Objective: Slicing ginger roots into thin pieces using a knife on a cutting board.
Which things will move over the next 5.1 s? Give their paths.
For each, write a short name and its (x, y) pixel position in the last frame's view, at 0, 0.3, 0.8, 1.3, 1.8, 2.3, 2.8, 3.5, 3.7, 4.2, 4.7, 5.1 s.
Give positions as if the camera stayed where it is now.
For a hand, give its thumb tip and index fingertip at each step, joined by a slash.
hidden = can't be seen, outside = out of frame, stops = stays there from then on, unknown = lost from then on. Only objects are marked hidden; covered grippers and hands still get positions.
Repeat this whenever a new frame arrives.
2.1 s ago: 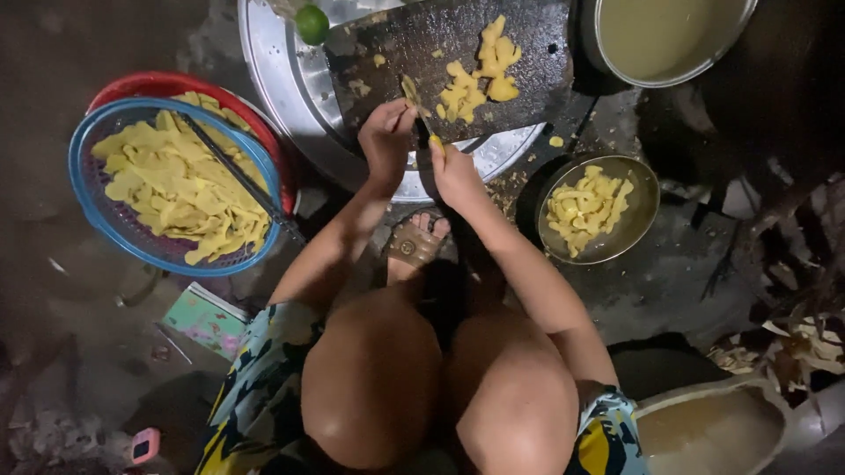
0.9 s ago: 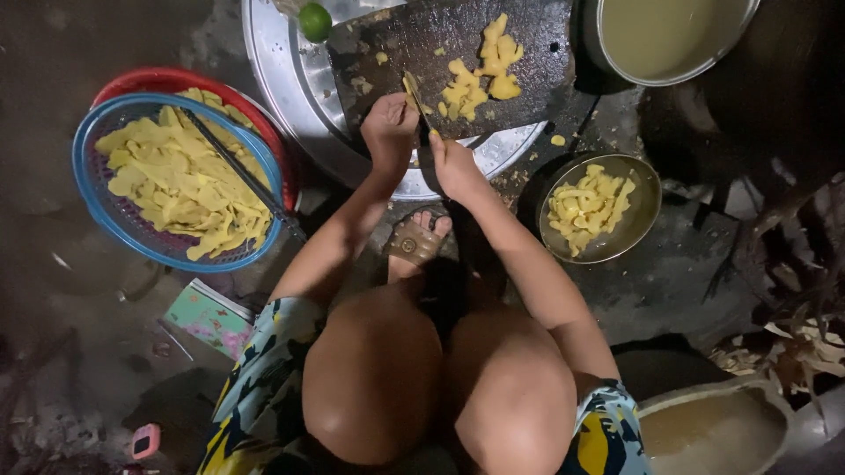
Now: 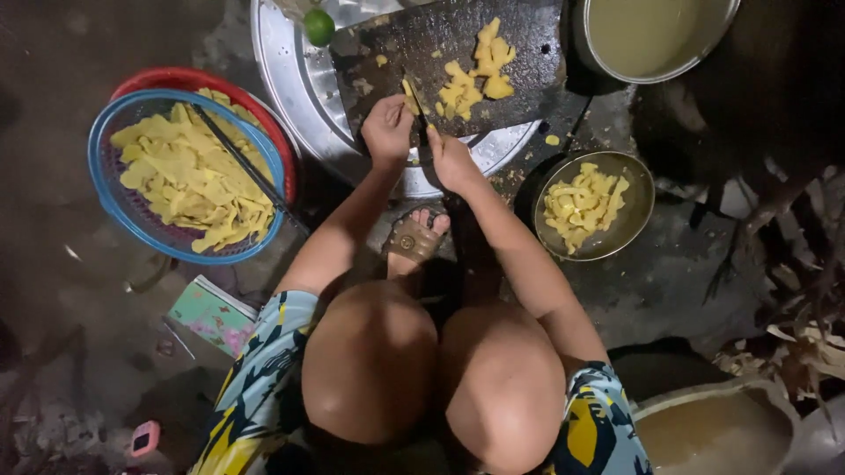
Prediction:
small knife with yellow handle: (425, 119) (431, 134) (458, 133) (441, 131) (435, 128) stops
left hand: (410, 108)/(404, 95) (403, 104)/(398, 94) (405, 112)/(401, 103) (409, 114)/(406, 105) (416, 112)/(414, 106) stops
right hand: (428, 126)/(428, 156) (437, 139)/(438, 165) (464, 144)/(461, 178) (448, 147)/(442, 153) (439, 144)/(438, 157) (443, 145)/(441, 154) stops

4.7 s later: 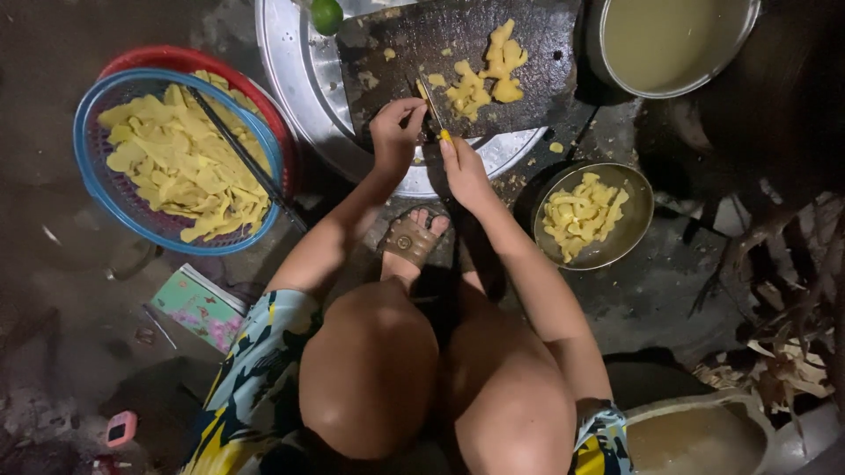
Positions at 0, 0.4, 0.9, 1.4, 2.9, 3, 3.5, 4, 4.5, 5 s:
right hand: (445, 141)/(442, 148) (445, 141)/(442, 150) (445, 139)/(442, 149) (447, 141)/(446, 158) (447, 137)/(450, 160) (446, 135)/(449, 159) (442, 130)/(446, 153) (439, 132)/(444, 154) (442, 139)/(445, 162) (446, 143)/(452, 164)

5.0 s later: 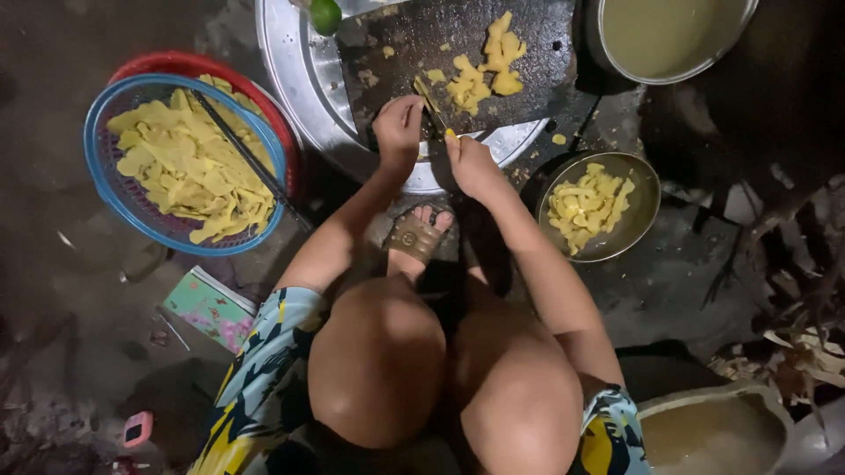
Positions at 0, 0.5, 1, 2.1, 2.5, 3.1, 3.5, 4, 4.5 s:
small knife with yellow handle: (442, 124) (440, 123) (442, 121) (440, 111) (437, 105) (447, 117) (448, 122) (449, 123) (439, 125)
small peeled ginger piece: (421, 91) (419, 90) (421, 87) (424, 87) (422, 87) (441, 97) (441, 97) (439, 101) (425, 103)
left hand: (417, 101)/(423, 97) (419, 103)/(421, 100) (426, 100)/(422, 96) (426, 104)/(422, 94) (425, 103)/(423, 95) (410, 127)/(407, 127) (433, 119)/(418, 111) (437, 120)/(433, 125) (426, 120)/(423, 138)
right hand: (446, 137)/(453, 157) (445, 136)/(452, 158) (447, 135)/(454, 154) (443, 123)/(453, 147) (439, 117)/(448, 139) (452, 138)/(461, 152) (454, 138)/(463, 154) (454, 137)/(459, 155) (441, 139)/(445, 157)

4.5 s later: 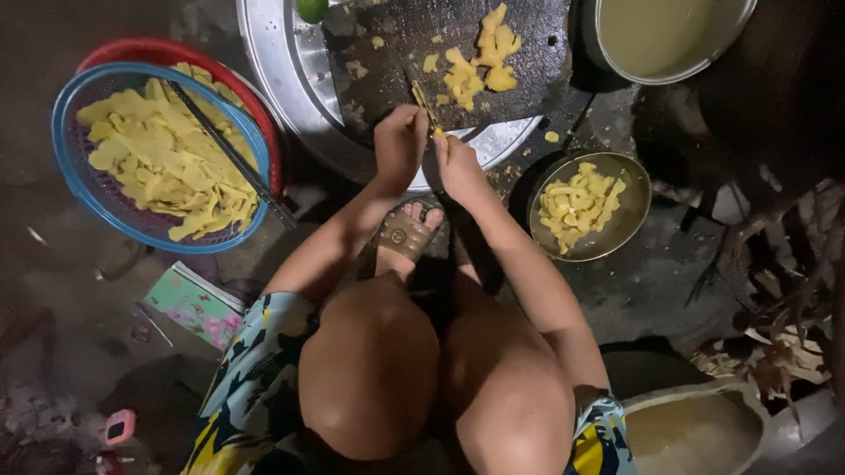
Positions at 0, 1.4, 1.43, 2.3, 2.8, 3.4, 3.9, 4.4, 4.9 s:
small knife with yellow handle: (433, 121) (437, 138) (438, 138) (440, 127) (439, 117) (436, 116) (442, 118) stops
left hand: (420, 115)/(416, 134) (427, 122)/(414, 139) (425, 120)/(414, 141) (420, 106)/(416, 125) (421, 109)/(417, 123) (422, 109)/(418, 127) (426, 114)/(426, 128) (429, 113)/(431, 130) (433, 118)/(435, 132)
right hand: (435, 136)/(439, 154) (448, 152)/(453, 171) (449, 153)/(453, 171) (446, 136)/(452, 162) (441, 126)/(446, 153) (437, 126)/(443, 147) (440, 133)/(449, 151) stops

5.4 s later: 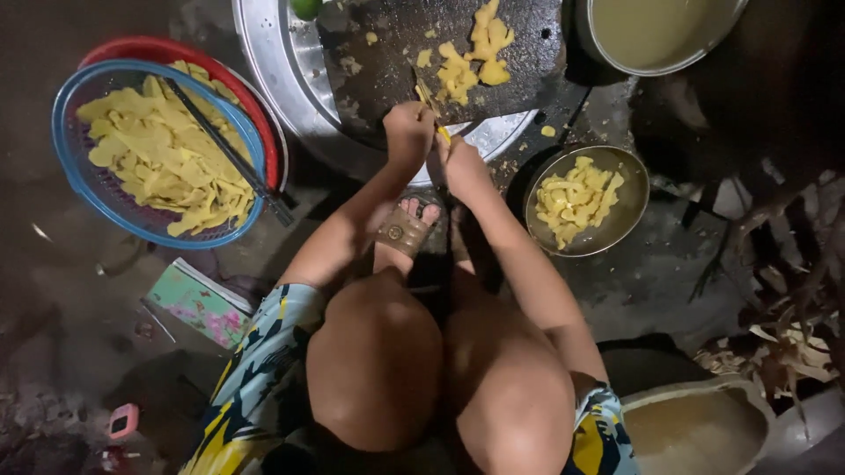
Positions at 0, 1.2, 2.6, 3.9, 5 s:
small knife with yellow handle: (438, 124) (443, 117) (510, 142) (514, 156) (474, 164)
bunch of thin ginger slices: (456, 74) (456, 74) (452, 66) (442, 69) (568, 200)
left hand: (426, 113)/(423, 130) (412, 105)/(417, 108) (468, 94)/(462, 53) (446, 85)/(434, 63) (574, 217)/(579, 188)
right hand: (436, 135)/(443, 155) (445, 126)/(450, 140) (511, 159)/(499, 183) (510, 174)/(501, 196) (480, 189)/(480, 201)

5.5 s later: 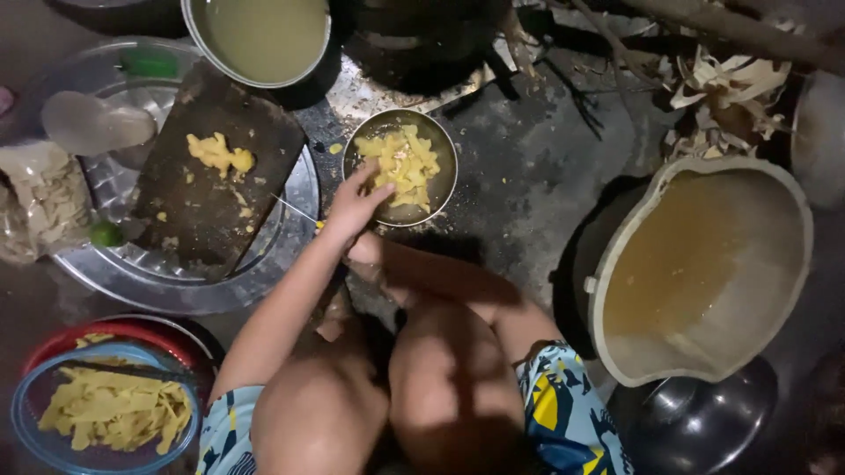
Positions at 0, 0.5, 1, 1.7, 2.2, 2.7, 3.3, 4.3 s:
small knife with yellow handle: (312, 219) (326, 201) (317, 196) (311, 192) (310, 191) (326, 190) (312, 203) (257, 183)
large knobby peeled ginger root: (219, 154) (219, 154) (219, 154) (219, 154) (235, 154) (221, 194) (221, 212) (240, 230)
left hand: (398, 188)/(378, 164) (308, 197)/(297, 180) (200, 224)/(191, 217) (227, 208)/(185, 184) (232, 188)/(240, 158) (236, 203)/(220, 189) (234, 214)/(223, 206) (241, 244)/(190, 224)
right hand: (341, 218)/(350, 220) (316, 218)/(322, 220) (322, 207)/(331, 225) (317, 205)/(332, 224) (318, 208)/(338, 219) (334, 206)/(345, 220) (318, 218)/(333, 235) (258, 212)/(269, 204)

